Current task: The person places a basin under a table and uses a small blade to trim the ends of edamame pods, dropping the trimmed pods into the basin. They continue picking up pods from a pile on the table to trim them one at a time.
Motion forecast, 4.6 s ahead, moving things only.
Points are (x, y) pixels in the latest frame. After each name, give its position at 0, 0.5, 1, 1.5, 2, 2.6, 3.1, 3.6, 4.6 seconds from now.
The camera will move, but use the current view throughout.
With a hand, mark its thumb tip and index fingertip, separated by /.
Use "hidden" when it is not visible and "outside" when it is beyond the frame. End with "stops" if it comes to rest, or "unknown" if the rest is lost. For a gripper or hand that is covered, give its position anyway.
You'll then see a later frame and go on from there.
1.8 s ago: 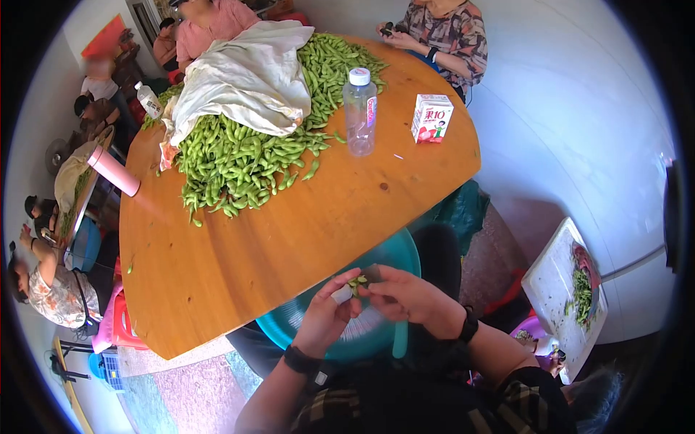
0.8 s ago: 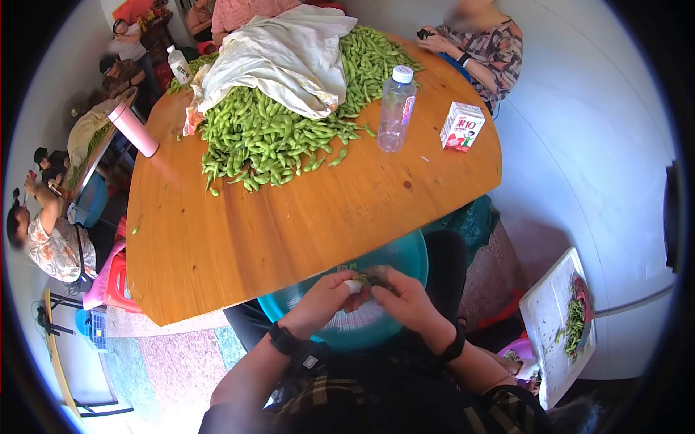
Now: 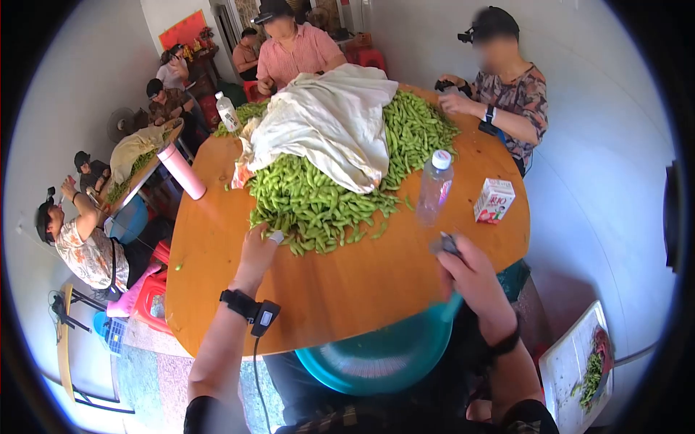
small knife with teal handle: (450, 250) (375, 214) (388, 242) (414, 261) (415, 271) (417, 314) (401, 340) stops
bunch of green edamame pods: (324, 225) (330, 218) (343, 254) (332, 241) (347, 253) (335, 254) stops
green edamame pod: hidden hidden hidden hidden hidden (401, 305) (388, 337) (391, 340) (388, 334)
left hand: (278, 235)/(267, 224) (312, 218)/(301, 202) (322, 261)/(322, 226) (370, 275)/(370, 266) (336, 250)/(333, 229) (396, 314)/(396, 306) (385, 345)/(390, 324) (385, 348)/(390, 331) (382, 338)/(386, 328)
right hand: (444, 255)/(444, 259) (368, 201)/(368, 204) (378, 233)/(379, 240) (410, 267)/(410, 270) (413, 280)/(412, 281) (415, 319)/(415, 321) (398, 349)/(403, 353) (395, 353)/(394, 350) (398, 349)/(401, 353)

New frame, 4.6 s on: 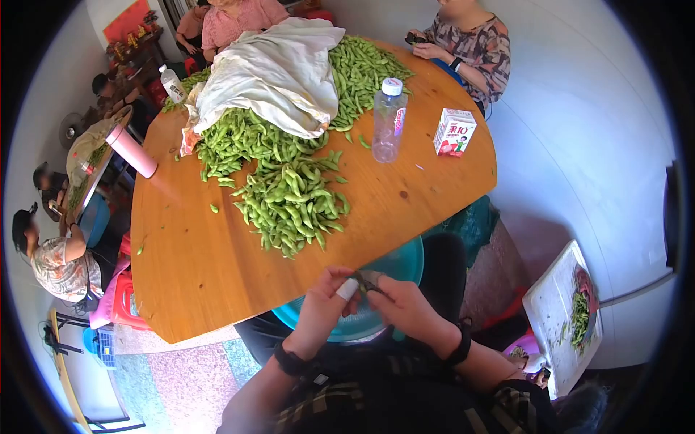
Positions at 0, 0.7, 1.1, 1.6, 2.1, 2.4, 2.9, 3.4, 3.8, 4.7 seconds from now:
small knife with teal handle: (372, 285) (370, 287) (366, 284) (364, 287) (375, 288) (373, 292) (370, 296) (374, 316) (374, 300) (406, 253)
green edamame pod: (358, 279) hidden hidden hidden (358, 284) (356, 290) (353, 294) (359, 316) (361, 303) hidden
left hand: (353, 283)/(356, 273) (350, 278)/(360, 270) (354, 284)/(360, 274) (351, 283)/(359, 275) (355, 293)/(358, 280) (349, 295)/(355, 280) (348, 299)/(352, 286) (358, 324)/(365, 313) (354, 313)/(362, 302) (303, 237)/(309, 225)
right hand: (372, 293)/(377, 297) (372, 300)/(375, 297) (368, 297)/(372, 294) (367, 300)/(368, 296) (369, 295)/(366, 296) (367, 297)/(365, 298) (363, 302)/(365, 297) (365, 324)/(366, 317) (366, 305)/(369, 299) (410, 264)/(411, 263)

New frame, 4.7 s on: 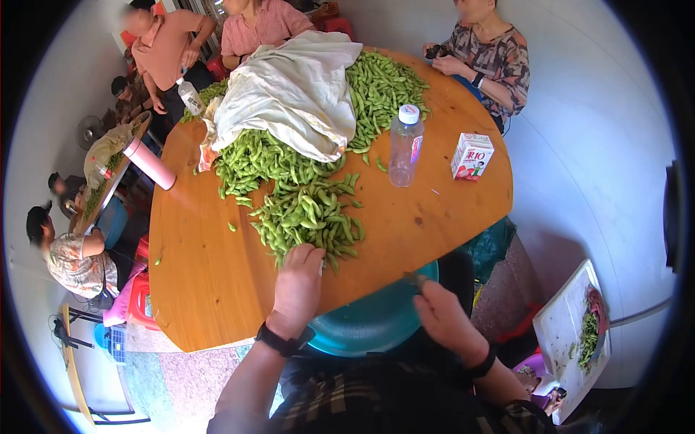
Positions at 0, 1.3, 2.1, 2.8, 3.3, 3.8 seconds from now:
small knife with teal handle: (416, 283) (394, 312) (386, 314) (377, 306) stops
green edamame pod: hidden (378, 308) (371, 305) (365, 305) (367, 301) (366, 309)
left hand: (318, 264)/(323, 252) (378, 319)/(380, 297) (365, 307)/(374, 296) (363, 308)/(373, 306) (362, 303)/(363, 297) (364, 314)/(362, 305)
right hand: (420, 294)/(421, 293) (391, 317)/(388, 312) (378, 312)/(373, 313) (373, 310)/(368, 303) (373, 310)/(375, 307) (375, 314)/(373, 310)

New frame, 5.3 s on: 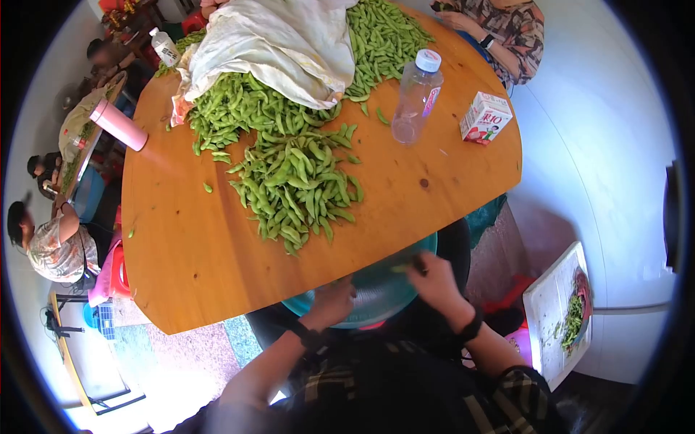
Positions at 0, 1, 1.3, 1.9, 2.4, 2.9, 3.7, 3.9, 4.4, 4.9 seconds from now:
small knife with teal handle: (418, 265) (482, 269) (474, 268) (392, 303) (366, 251) (372, 274) (400, 296) (395, 295) (382, 296) (385, 294)
green edamame pod: (401, 268) (467, 269) hidden hidden hidden hidden hidden hidden hidden hidden
green edamame pod: hidden hidden hidden hidden (340, 233) (356, 263) (374, 289) (384, 286) (364, 291) (364, 289)
left hand: (347, 295)/(351, 287) (358, 318)/(345, 319) (358, 330)/(342, 329) (320, 245)/(324, 234) (333, 245)/(338, 234) (353, 275)/(360, 243) (362, 286)/(378, 272) (371, 289)/(381, 276) (362, 295)/(372, 289) (360, 301)/(372, 295)
right hand: (410, 269)/(415, 267) (474, 270)/(479, 268) (469, 277)/(473, 273) (391, 317)/(395, 307) (368, 266)/(374, 274) (372, 288)/(379, 292) (393, 302)/(386, 302) (388, 305)/(380, 302) (379, 306)/(368, 288) (386, 305)/(376, 288)

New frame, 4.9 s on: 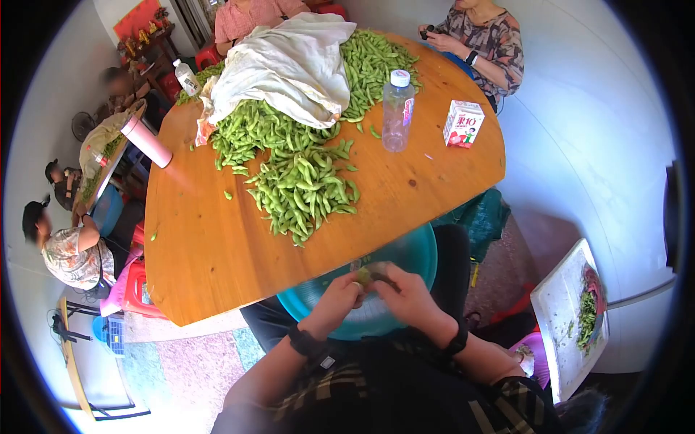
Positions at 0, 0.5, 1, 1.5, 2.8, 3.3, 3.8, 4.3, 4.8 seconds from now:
small knife with teal handle: (381, 277) (462, 253) (350, 234) (362, 258) (377, 273) (377, 272) (408, 270) (435, 256) (360, 236)
green edamame pod: hidden hidden (325, 239) (331, 254) (360, 272) (359, 265) (391, 268) hidden hidden
left hand: (361, 290)/(371, 284) (296, 236)/(304, 219) (318, 241)/(318, 235) (325, 249)/(333, 240) (354, 272)/(362, 255) (361, 273)/(364, 272) (352, 292)/(360, 285) (300, 197)/(301, 179) (307, 232)/(295, 197)
right hand: (382, 287)/(372, 271) (460, 262)/(457, 253) (356, 254)/(355, 245) (365, 270)/(370, 274) (376, 284)/(372, 283) (375, 280)/(372, 273) (405, 278)/(398, 264) (435, 265)/(431, 258) (358, 245)/(362, 252)

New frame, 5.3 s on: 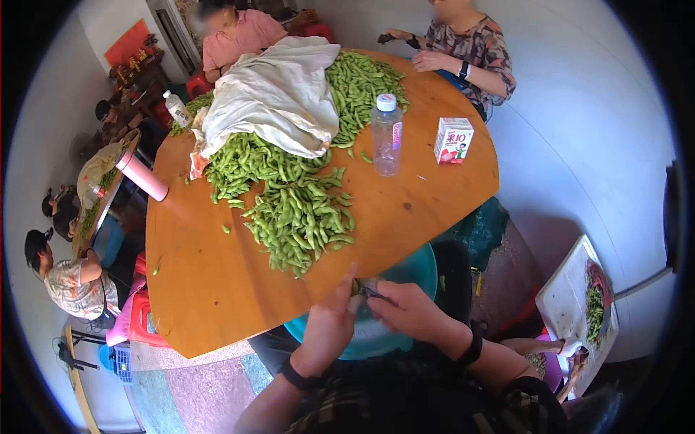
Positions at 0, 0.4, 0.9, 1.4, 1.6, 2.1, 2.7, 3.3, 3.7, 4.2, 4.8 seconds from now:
small knife with teal handle: (370, 291) (385, 300) (391, 303) (386, 306) (384, 305) (380, 303) (475, 278) (402, 282) (362, 285) (368, 287) (382, 302)
green edamame pod: (355, 286) (369, 296) (373, 300) (369, 298) (370, 298) (364, 299) (469, 256) hidden hidden hidden hidden
green edamame pod: hidden hidden hidden hidden hidden hidden hidden hidden hidden (351, 280) (370, 297)
left hand: (359, 303)/(352, 267) (370, 308)/(368, 279) (368, 311)/(374, 288) (371, 311)/(366, 284) (372, 312)/(368, 286) (360, 300)/(371, 291) (339, 314)/(344, 305) (292, 272)/(289, 263) (290, 271)/(292, 264) (345, 290)/(351, 275) (366, 307)/(368, 283)
right hand: (371, 302)/(380, 311) (381, 307)/(376, 302) (385, 307)/(381, 309) (380, 314)/(382, 319) (380, 312)/(382, 316) (378, 307)/(377, 306) (469, 274)/(468, 276) (403, 288)/(397, 272) (365, 294)/(361, 285) (370, 296)/(376, 306) (377, 312)/(369, 307)

